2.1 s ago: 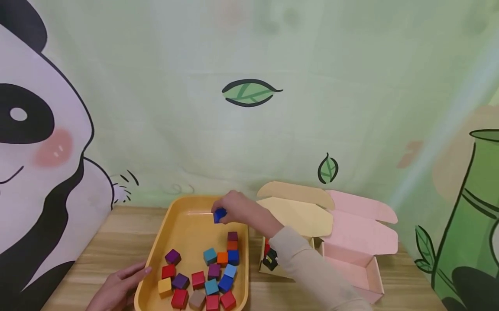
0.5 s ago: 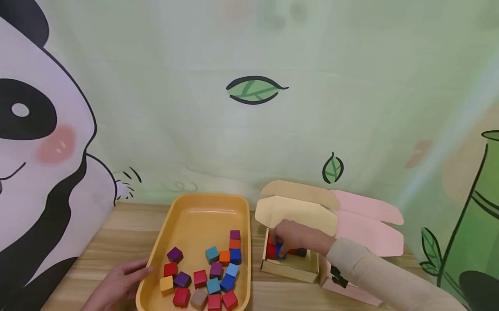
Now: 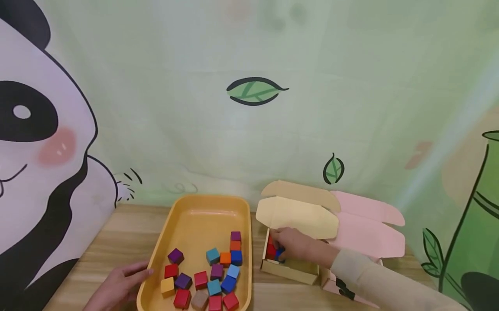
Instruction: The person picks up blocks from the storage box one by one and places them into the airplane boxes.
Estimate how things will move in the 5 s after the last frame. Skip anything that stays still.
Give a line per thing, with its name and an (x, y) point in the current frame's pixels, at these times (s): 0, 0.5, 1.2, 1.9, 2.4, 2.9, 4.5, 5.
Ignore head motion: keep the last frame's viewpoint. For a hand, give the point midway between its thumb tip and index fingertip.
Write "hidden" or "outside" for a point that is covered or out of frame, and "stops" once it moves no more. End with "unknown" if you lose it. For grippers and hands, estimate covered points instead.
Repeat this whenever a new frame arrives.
purple cube: (176, 257) (176, 257) (173, 256) (194, 242) (265, 229) (296, 237) (293, 255) (293, 255)
right hand: (273, 246) (267, 236) (175, 252) (194, 240) (257, 228) (287, 231) (286, 249) (286, 248)

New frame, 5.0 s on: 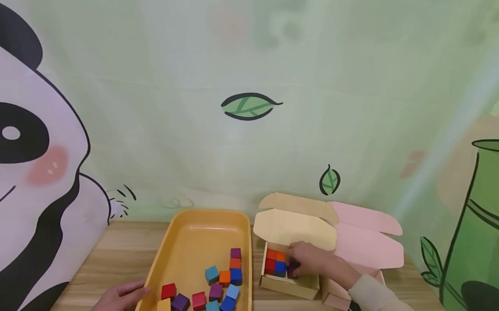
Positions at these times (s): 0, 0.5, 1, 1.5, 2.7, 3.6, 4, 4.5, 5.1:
purple cube: (235, 253) (235, 253) (230, 255) (225, 256) (208, 228) (235, 234) (271, 247) (304, 261) (301, 267)
right hand: (285, 262) (281, 256) (228, 243) (221, 247) (206, 229) (232, 233) (264, 247) (295, 257) (293, 262)

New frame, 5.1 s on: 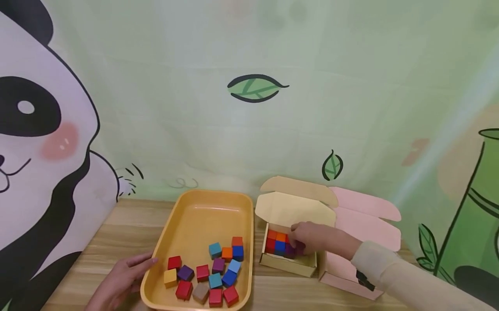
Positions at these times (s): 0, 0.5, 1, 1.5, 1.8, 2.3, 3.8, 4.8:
teal cube: (215, 251) (215, 251) (215, 251) (215, 251) (215, 251) (213, 252) (190, 214) (271, 230)
right hand: (292, 243) (291, 244) (291, 246) (260, 233) (230, 235) (211, 246) (191, 215) (264, 228)

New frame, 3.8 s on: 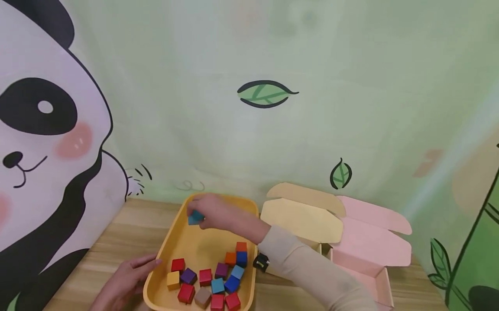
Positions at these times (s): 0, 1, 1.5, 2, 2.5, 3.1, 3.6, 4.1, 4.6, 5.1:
teal cube: (196, 217) (276, 236) (283, 246) (276, 256) (273, 257) stops
red-orange cube: (242, 247) (242, 247) (242, 247) (242, 247) (242, 247) (242, 247) (242, 247) (242, 247) (233, 246) (225, 245)
right hand: (197, 218) (269, 234) (279, 240) (273, 247) (272, 250) (272, 252) (250, 228) (228, 237) (227, 235) (224, 239)

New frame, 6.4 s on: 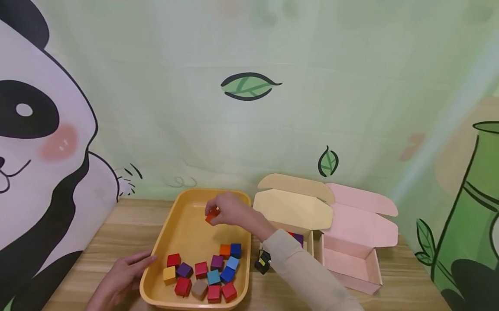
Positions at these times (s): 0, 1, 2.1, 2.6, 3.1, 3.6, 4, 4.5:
red-orange cube: (212, 215) (233, 215) (283, 239) (280, 246) (277, 249) stops
right hand: (210, 215) (228, 214) (274, 237) (275, 243) (273, 246) (269, 244) (258, 234) (221, 240)

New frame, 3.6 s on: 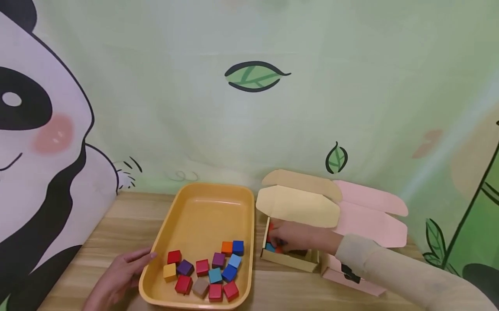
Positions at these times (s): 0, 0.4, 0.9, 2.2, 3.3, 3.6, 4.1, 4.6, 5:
orange cube: (227, 248) (227, 248) (227, 248) (224, 243) (219, 222) (242, 221) (292, 238) (299, 239) (297, 245)
right hand: (272, 242) (261, 232) (222, 236) (222, 237) (217, 221) (239, 222) (283, 235) (292, 235) (291, 238)

